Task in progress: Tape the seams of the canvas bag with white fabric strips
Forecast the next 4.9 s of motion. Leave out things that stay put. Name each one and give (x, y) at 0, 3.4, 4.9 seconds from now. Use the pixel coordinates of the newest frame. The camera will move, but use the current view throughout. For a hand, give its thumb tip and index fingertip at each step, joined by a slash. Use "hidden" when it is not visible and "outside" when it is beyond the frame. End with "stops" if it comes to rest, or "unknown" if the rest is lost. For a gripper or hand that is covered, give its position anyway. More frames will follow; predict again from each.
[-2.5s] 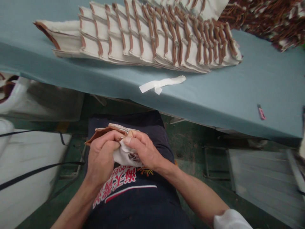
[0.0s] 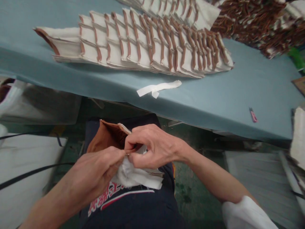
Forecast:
cream canvas bag with brown lining: (125, 156) (129, 148) (120, 166)
left hand: (120, 159)/(128, 159) (100, 130)/(104, 133) (110, 143)/(107, 157)
right hand: (133, 158)/(136, 158) (136, 149)/(147, 140) (100, 166)/(125, 144)

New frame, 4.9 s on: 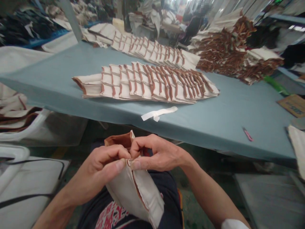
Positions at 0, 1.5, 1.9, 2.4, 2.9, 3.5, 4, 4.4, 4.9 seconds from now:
cream canvas bag with brown lining: (134, 181) (138, 176) (139, 179) (137, 177) (132, 181) (127, 188) (137, 161) (138, 141) (137, 145)
left hand: (126, 162)/(122, 174) (131, 157)/(125, 169) (128, 159)/(128, 167) (127, 162)/(128, 176) (125, 166)/(129, 179) (117, 169)/(112, 184) (121, 149)/(120, 159) (138, 148)/(137, 159) unknown
right hand: (124, 178)/(137, 163) (136, 155)/(138, 157) (136, 162)/(136, 161) (137, 162)/(136, 163) (134, 158)/(138, 167) (121, 170)/(122, 167) (121, 152)/(119, 144) (139, 144)/(141, 149) (139, 155)/(146, 158)

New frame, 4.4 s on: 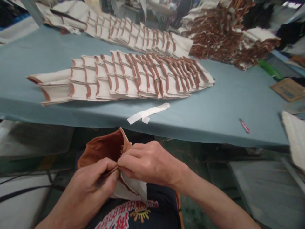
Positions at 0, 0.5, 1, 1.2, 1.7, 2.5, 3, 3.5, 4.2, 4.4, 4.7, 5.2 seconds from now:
cream canvas bag with brown lining: (114, 165) (121, 160) (128, 147) (129, 145) (127, 145) (141, 138) stops
long white fabric strip: (149, 113) (149, 113) (149, 113) (149, 113) (149, 113) (144, 113) (148, 115) (151, 110) (162, 113) (159, 112) (158, 115) (161, 116)
short white fabric strip: (146, 120) (146, 120) (146, 120) (144, 118) (139, 115) (150, 106) (157, 110) (161, 108) (178, 111) (175, 109) stops
right hand: (120, 163)/(124, 169) (125, 170)/(134, 174) (146, 121)/(146, 117) (139, 119)/(136, 115) (139, 111)/(142, 121) (152, 100)/(152, 105) (162, 106)/(161, 111) (169, 103)/(169, 106) (188, 104)/(187, 110) (187, 104)/(185, 109) stops

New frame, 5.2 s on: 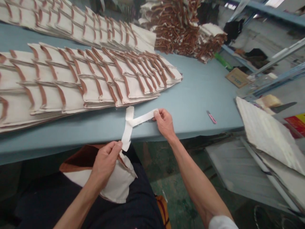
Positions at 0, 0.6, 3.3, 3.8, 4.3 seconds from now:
long white fabric strip: (128, 129) (134, 128) hidden (93, 195) (68, 217)
short white fabric strip: (144, 118) (146, 118) (171, 113) stops
left hand: (125, 141)/(123, 152) (138, 137)/(136, 147) unknown
right hand: (155, 111)/(154, 114) (154, 111)/(154, 115) (187, 100)/(190, 102) (80, 215)/(100, 212) outside

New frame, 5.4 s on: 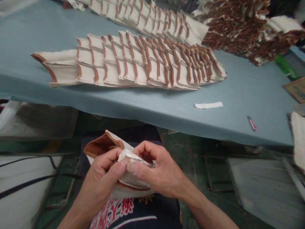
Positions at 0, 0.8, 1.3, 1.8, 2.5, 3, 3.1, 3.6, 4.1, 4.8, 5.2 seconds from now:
cream canvas bag with brown lining: (117, 167) (118, 170) (118, 167) (116, 167) (117, 175) (115, 174) (115, 173) (119, 170) (119, 159) (128, 156) (131, 162)
long white fabric strip: (131, 158) (131, 162) (128, 159) (127, 162) (127, 166) (125, 167) (124, 167) (141, 152) (147, 144) (150, 144) (148, 154)
left hand: (131, 158)/(129, 166) (121, 152)/(121, 167) (127, 161)/(123, 171) (126, 163)/(121, 174) (123, 164)/(116, 180) (122, 167)/(116, 181) (122, 165)/(117, 179) (126, 163)/(121, 169) (143, 150)/(142, 149) (156, 152)/(148, 154) (150, 157)/(145, 162)
right hand: (119, 164)/(134, 164) (128, 149)/(136, 164) (127, 166)/(129, 165) (126, 163)/(131, 167) (129, 159)/(130, 151) (121, 176)/(127, 168) (123, 175)/(126, 168) (135, 147)/(135, 156) (147, 140)/(145, 150) (146, 142)/(148, 148) (146, 145)/(143, 153)

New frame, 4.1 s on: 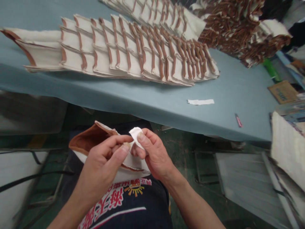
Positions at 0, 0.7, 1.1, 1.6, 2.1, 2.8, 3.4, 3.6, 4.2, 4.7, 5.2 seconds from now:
cream canvas bag with brown lining: (107, 153) (120, 150) (122, 156) (117, 162) (119, 163) (122, 165) (121, 164) (117, 162) (116, 165) (101, 174) (100, 175)
long white fabric strip: (136, 137) (139, 137) (137, 147) (132, 151) (154, 140) (195, 141) (152, 165) (161, 171) (140, 155) (121, 161) (122, 166)
left hand: (132, 143)/(132, 142) (146, 145)/(138, 148) (139, 149)/(134, 155) (136, 155)/(134, 156) unknown
right hand: (136, 132)/(135, 143) (136, 135)/(138, 141) (134, 137)/(133, 147) (128, 144)/(133, 153) (162, 124)/(158, 130) (201, 125)/(199, 133) (150, 157)/(148, 163) (159, 142)/(154, 151) (139, 155)/(141, 162) (118, 158)/(124, 163) (117, 164)/(121, 167)

